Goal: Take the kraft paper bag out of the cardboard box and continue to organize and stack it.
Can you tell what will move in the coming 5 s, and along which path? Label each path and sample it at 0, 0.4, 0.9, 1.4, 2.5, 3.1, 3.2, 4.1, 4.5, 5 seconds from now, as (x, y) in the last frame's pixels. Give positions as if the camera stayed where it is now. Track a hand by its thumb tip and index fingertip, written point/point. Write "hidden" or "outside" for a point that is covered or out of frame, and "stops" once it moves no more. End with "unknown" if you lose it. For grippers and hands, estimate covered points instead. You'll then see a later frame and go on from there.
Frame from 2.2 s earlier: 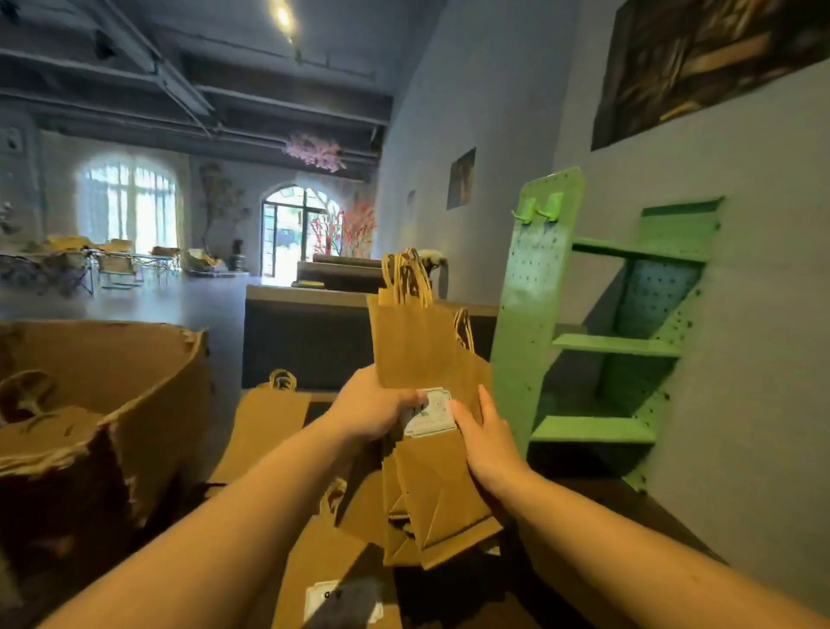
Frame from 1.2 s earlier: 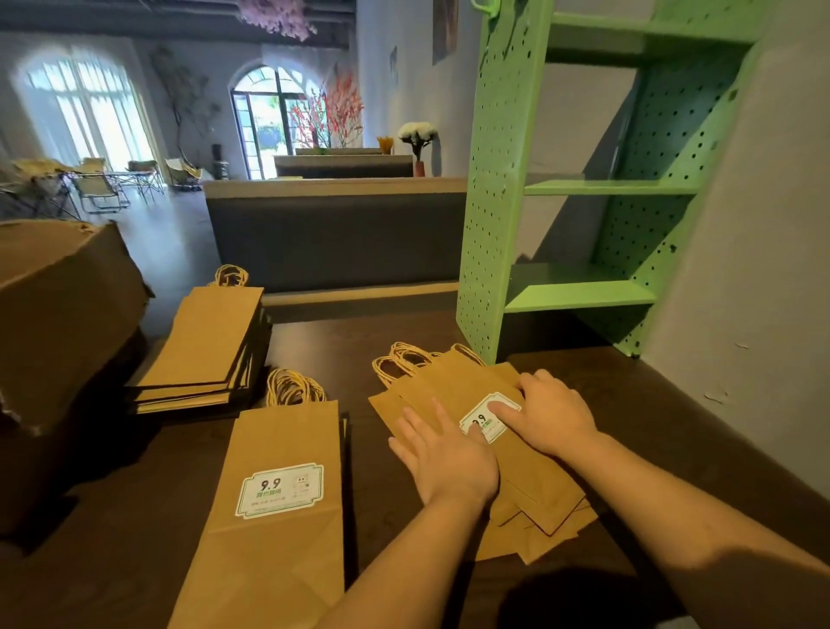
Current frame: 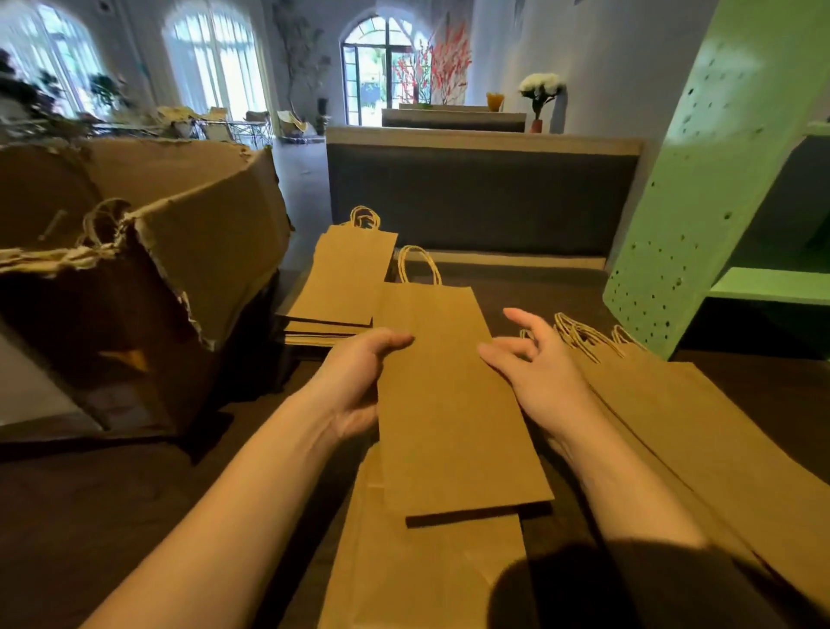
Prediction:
kraft paper bag with label: (451, 402) (443, 486) (440, 497) (451, 465) (451, 465) (451, 465) (451, 465) (451, 465) hidden hidden
kraft paper bag with label: (713, 447) (713, 447) (713, 447) (713, 447) (601, 391) (598, 387) (562, 340) (476, 461) (432, 490) (431, 490)
left hand: (412, 338)/(425, 339) (402, 369)/(399, 378) (417, 382)/(402, 355) (533, 422)/(543, 417) (555, 386)/(543, 396) (457, 381)/(466, 377) (457, 380)/(466, 376) (409, 343)/(419, 335) (404, 360)/(400, 350) (433, 366)/(441, 365)
right hand: (477, 342)/(501, 307) (478, 404)/(483, 337) (485, 394)/(478, 349) (617, 384)/(688, 367) (560, 370)/(576, 352) (544, 364)/(545, 374) (552, 319)/(547, 329) (497, 394)/(481, 379) (474, 419)/(489, 437) (519, 383)/(542, 356)

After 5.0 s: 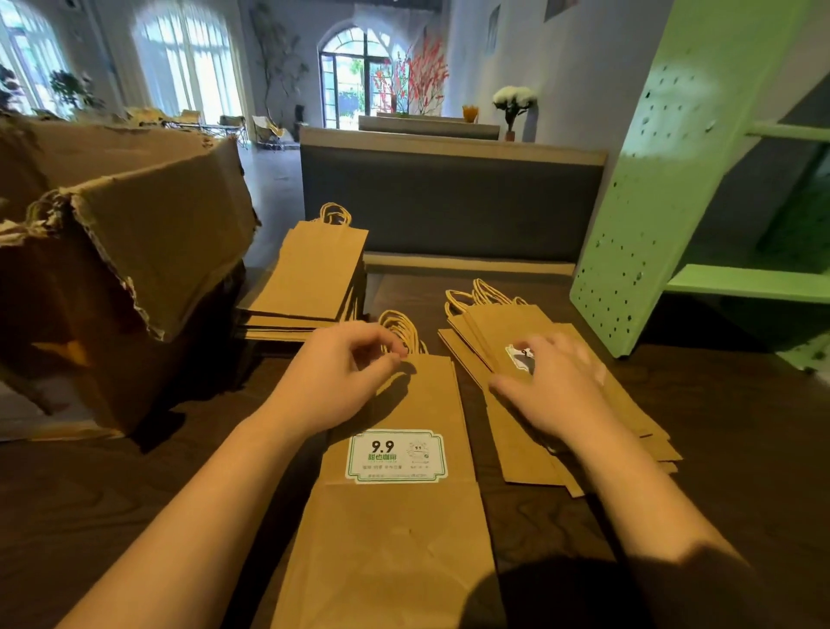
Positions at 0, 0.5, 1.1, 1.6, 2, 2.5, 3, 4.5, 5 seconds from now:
kraft paper bag with label: (558, 376) (552, 374) (531, 267) (433, 393) (411, 458) (399, 489) (398, 490) (398, 490) hidden
kraft paper bag with label: hidden hidden (548, 375) (548, 375) (548, 375) (548, 375) (548, 375) (403, 414) (394, 483)
left hand: (399, 355)/(408, 353) (411, 371)/(422, 371) (411, 364)/(422, 368) (359, 316)/(372, 326) (372, 328)/(377, 329) (383, 350)/(384, 349) (416, 373)/(425, 377) (381, 329)/(360, 299) (379, 347)/(375, 350)
right hand: (488, 373)/(511, 348) (510, 366)/(531, 340) (596, 276)/(574, 267) (469, 358)/(492, 338) (452, 393)/(466, 405) (448, 433)/(476, 447) (495, 389)/(521, 354) (451, 367)/(449, 321) (446, 401)/(471, 403)

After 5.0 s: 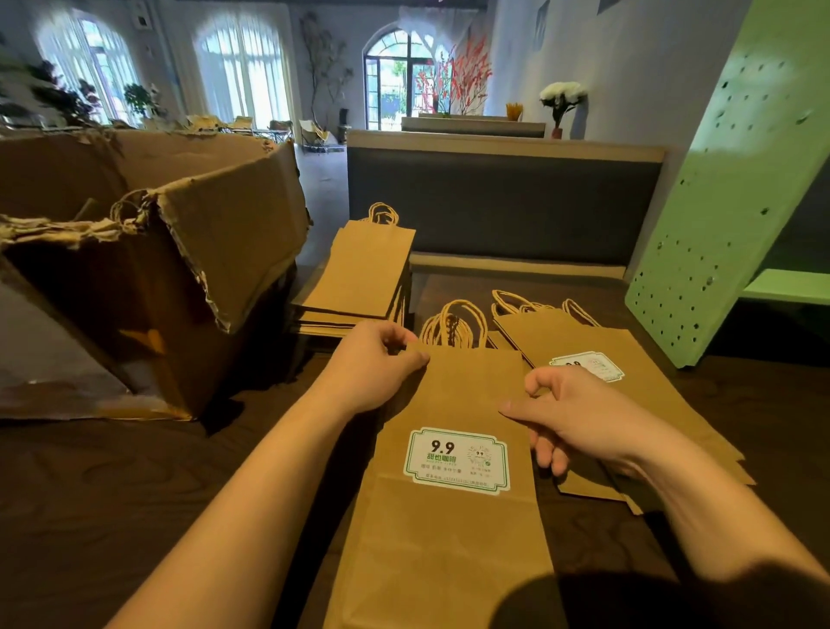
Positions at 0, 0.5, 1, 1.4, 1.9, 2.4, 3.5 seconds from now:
kraft paper bag with label: (616, 389) (616, 389) (608, 391) (573, 293) (611, 261) (460, 412) (449, 470)
left hand: (428, 347)/(424, 350) (411, 337)/(412, 332) (445, 345)/(455, 343) (452, 341)/(465, 334) (465, 356)/(474, 330) (401, 290)/(405, 348) (393, 354)/(376, 362)
right hand: (497, 406)/(524, 409) (508, 373)/(523, 389) (550, 379)/(571, 358) (589, 308)/(569, 304) (675, 278)/(641, 267) (509, 397)/(483, 376) (481, 387)/(518, 425)

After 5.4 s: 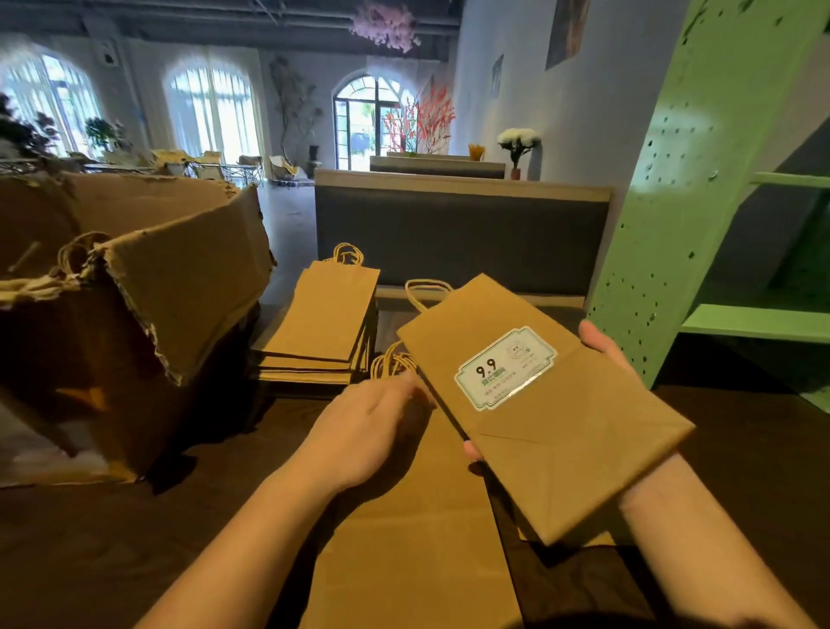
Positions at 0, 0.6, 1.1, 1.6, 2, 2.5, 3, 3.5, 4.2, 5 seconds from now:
kraft paper bag with label: hidden (429, 492) (416, 528) (412, 533) (409, 533) (409, 533) (409, 533) hidden hidden hidden
kraft paper bag with label: hidden (539, 444) (539, 444) (539, 444) (567, 449) (550, 372) (470, 459) (424, 522) (411, 531) (411, 531)
kraft paper bag with label: hidden hidden hidden hidden hidden (545, 464) (545, 464) (545, 464) (545, 464) (570, 444)
left hand: (411, 372)/(437, 404) (387, 370)/(395, 366) (382, 381)/(372, 380) (378, 375)/(374, 368) (428, 406)/(435, 412) (434, 407)/(444, 407) (390, 356)/(385, 335) (371, 366)/(379, 364) (392, 365)/(397, 370) (419, 394)/(425, 401)

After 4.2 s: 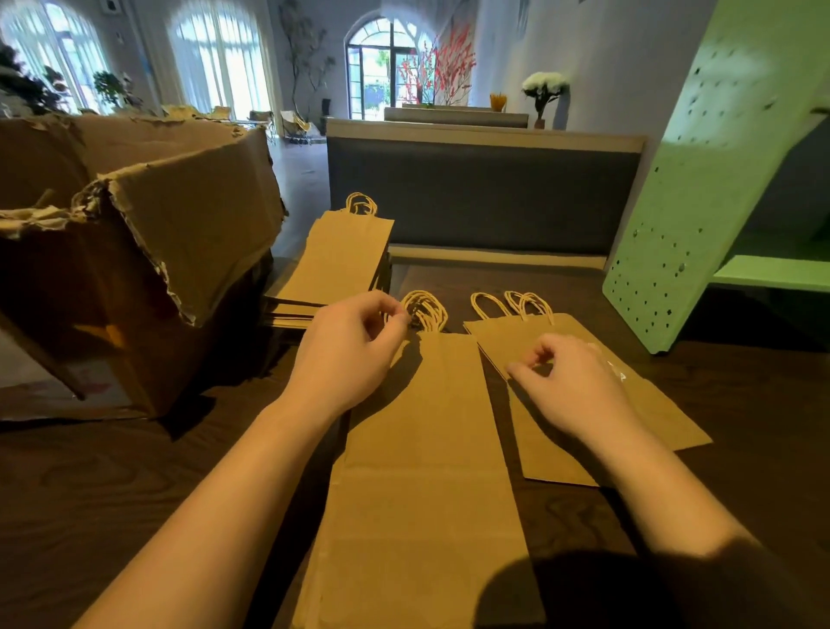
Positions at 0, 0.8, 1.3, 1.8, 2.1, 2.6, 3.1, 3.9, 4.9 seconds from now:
kraft paper bag with label: (571, 396) (588, 387) (557, 372) (511, 349) (451, 404) (418, 465) (415, 472) stops
kraft paper bag with label: hidden hidden (598, 377) (598, 377) (598, 377) (598, 377) (598, 377) (590, 385) (555, 302)
left hand: (404, 311)/(409, 317) (432, 341)/(438, 348) (434, 340)/(441, 343) (426, 295)/(435, 294) (401, 307)/(389, 272) (386, 322)/(389, 310) (390, 314)/(383, 297) (447, 358)/(458, 359) (436, 334)/(455, 335)
right hand: (501, 358)/(521, 362) (517, 361)/(551, 327) unknown

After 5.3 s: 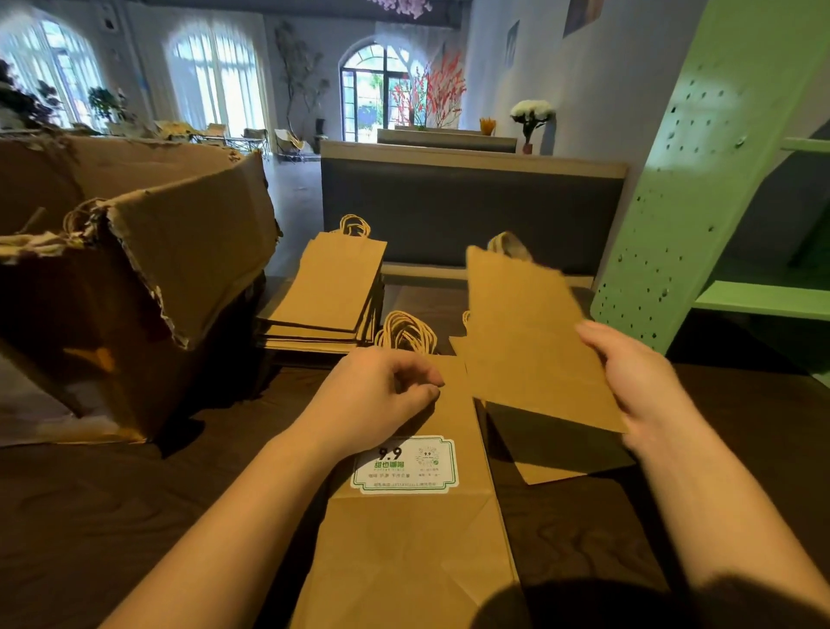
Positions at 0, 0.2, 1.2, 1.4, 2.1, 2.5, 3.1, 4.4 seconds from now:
kraft paper bag with label: (534, 340) (450, 395) (408, 495) (411, 491) (411, 491) (411, 491) (411, 491) hidden
kraft paper bag with label: (551, 447) (551, 447) (551, 447) (551, 447) (532, 370) (562, 346) (442, 379) (409, 469)
left hand: (434, 382)/(446, 379) (402, 317)/(429, 338) (373, 337)/(374, 336) (402, 342)/(418, 346) (440, 383)/(453, 387) (445, 374)/(459, 370) (367, 287)/(410, 308) (391, 341)/(388, 332)
right hand: (575, 326)/(563, 315) (504, 370)/(480, 364) (463, 444)/(498, 465) (486, 368)/(506, 398) (535, 381)/(523, 370) (627, 333)/(585, 320) (504, 371)/(491, 353) (449, 434)/(452, 436)

